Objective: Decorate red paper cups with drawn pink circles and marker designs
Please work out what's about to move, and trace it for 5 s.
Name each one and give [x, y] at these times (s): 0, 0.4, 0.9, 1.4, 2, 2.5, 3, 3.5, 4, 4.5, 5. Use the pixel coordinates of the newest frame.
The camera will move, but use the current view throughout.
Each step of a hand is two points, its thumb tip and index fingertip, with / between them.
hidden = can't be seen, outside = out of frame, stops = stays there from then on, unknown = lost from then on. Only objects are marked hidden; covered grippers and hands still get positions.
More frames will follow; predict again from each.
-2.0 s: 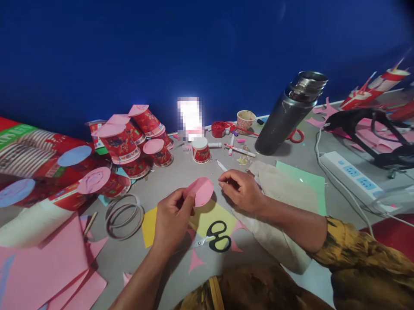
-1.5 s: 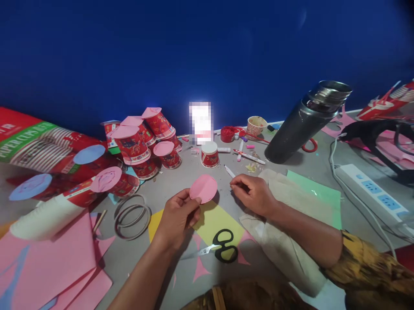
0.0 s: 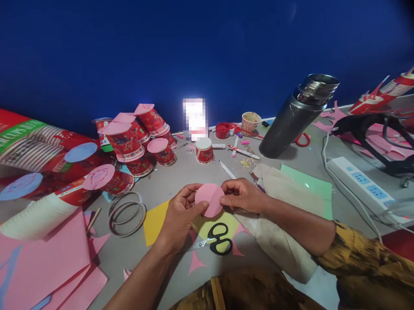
pink paper circle: [210, 200] [215, 213] [206, 206] [201, 199] [201, 205] [202, 204] [202, 192] [202, 197] stops
white marker with blue end: [227, 171] [227, 171] [227, 171] [227, 171] [230, 172] [217, 185] [223, 181] [219, 189] [222, 183] [208, 179] [206, 188]
black-handled scissors: [215, 240] [215, 240] [215, 240] [215, 240] [215, 240] [215, 240] [215, 240] [214, 228] stops
left hand: [214, 202]/[204, 189] [216, 208]/[212, 203] [202, 200]/[198, 207] [199, 198]/[194, 203] [185, 212]/[186, 204] [208, 234]/[210, 215] [208, 221]/[210, 203] [206, 225]/[210, 208] [213, 230]/[214, 209] [210, 230]/[212, 211] [217, 230]/[211, 208]
right hand: [216, 207]/[222, 203] [224, 217]/[230, 215] [217, 200]/[219, 199] [242, 162]/[241, 165] [233, 179]/[226, 172] [232, 201]/[213, 188] [227, 193]/[215, 189] [230, 206]/[215, 202] [224, 195]/[214, 193] [220, 174]/[214, 177] [217, 192]/[211, 188]

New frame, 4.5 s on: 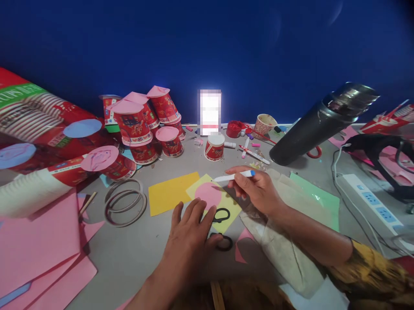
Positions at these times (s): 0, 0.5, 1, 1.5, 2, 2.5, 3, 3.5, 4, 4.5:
white marker with blue end: [233, 177] [231, 188] [235, 180] [232, 185] [234, 183] [232, 197] [230, 183] [233, 179] [231, 182] [228, 180]
black-handled scissors: [220, 228] [220, 228] [220, 228] [220, 228] [220, 228] [220, 233] [217, 241] stops
left hand: [211, 230]/[216, 210] [218, 230]/[215, 207] [220, 232]/[213, 203] [227, 237]/[215, 207] [225, 234]/[214, 206] [216, 226]/[215, 209] [221, 233]/[213, 211] [215, 226]/[212, 210] [215, 225]/[212, 211] [217, 228]/[212, 210]
right hand: [235, 173]/[225, 175] [228, 192]/[221, 186] [231, 181]/[224, 179] [228, 183]/[224, 184] [230, 177]/[232, 181] [227, 201]/[218, 194] [228, 180]/[225, 184] [234, 169]/[235, 175] [231, 172]/[231, 182] [231, 173]/[231, 180]

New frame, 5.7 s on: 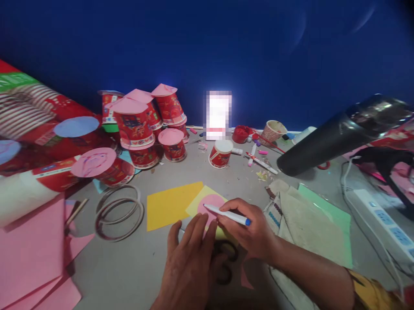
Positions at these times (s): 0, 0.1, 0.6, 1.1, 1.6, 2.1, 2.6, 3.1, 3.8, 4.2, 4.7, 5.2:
white marker with blue end: [228, 214] [233, 213] [231, 214] [230, 214] [229, 214] [228, 212] [227, 214] [227, 214] [230, 213] [242, 202] [247, 191] [247, 191]
right hand: [223, 218]/[223, 214] [224, 217]/[223, 213] [226, 216]/[223, 213] [226, 216]/[220, 213] [224, 215]/[219, 214] [223, 214]/[219, 211] [222, 217]/[217, 214] [222, 216]/[217, 214] [224, 213]/[220, 211] [235, 202]/[230, 201] [259, 179]/[256, 182] [271, 173]/[270, 174]

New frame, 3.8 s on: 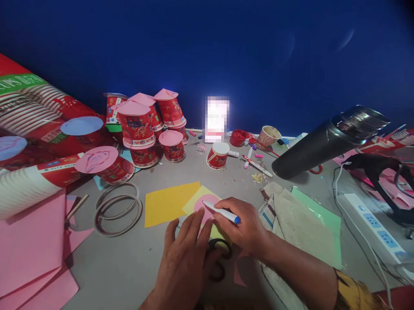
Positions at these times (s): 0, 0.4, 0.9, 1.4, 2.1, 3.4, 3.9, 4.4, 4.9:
white marker with blue end: [222, 212] [233, 201] [240, 192] stops
white marker with red tip: [257, 166] [257, 166] [257, 166] [256, 168] [228, 210] [220, 215] [222, 215] [224, 212] [223, 211]
right hand: [216, 212]/[213, 211] [226, 202]/[222, 201] [251, 182]/[248, 184] [262, 176]/[261, 177] [228, 213]/[222, 210] [216, 218]/[213, 216] [218, 218]/[215, 216] [219, 212]/[217, 211] [217, 212]/[216, 210]

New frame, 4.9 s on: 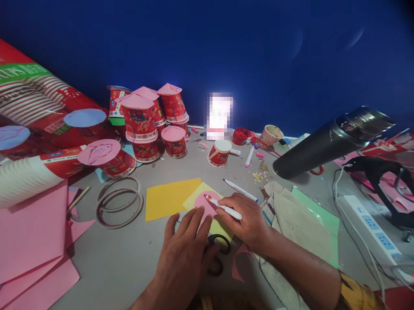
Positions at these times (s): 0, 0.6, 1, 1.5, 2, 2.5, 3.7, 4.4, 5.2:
white marker with red tip: [223, 207] [223, 211] [227, 207] [224, 210] [232, 211] [226, 209] [231, 210] [225, 209] [228, 207]
right hand: [218, 208]/[216, 206] [218, 213]/[216, 211] [223, 208]/[221, 207] [218, 212]/[217, 211] [227, 211]/[224, 211] [221, 212]/[219, 209] [226, 210]/[224, 210] [219, 210]/[217, 210] [223, 208]/[222, 209]

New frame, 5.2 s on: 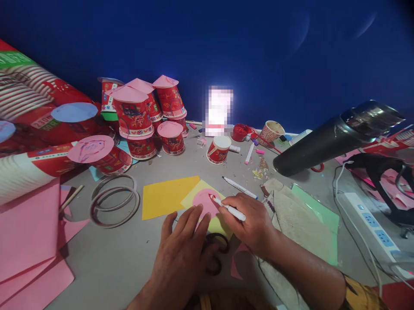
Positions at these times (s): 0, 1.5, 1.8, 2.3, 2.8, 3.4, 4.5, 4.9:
white marker with red tip: [227, 207] [240, 207] [227, 210] [221, 209] [221, 209] [219, 211] [223, 211] [219, 211]
right hand: [222, 207]/[220, 208] [236, 204]/[233, 209] [221, 210]/[218, 211] [215, 210]/[213, 210] [215, 211]/[213, 210] [213, 214]/[211, 212] [217, 213]/[213, 213] [213, 214]/[211, 213]

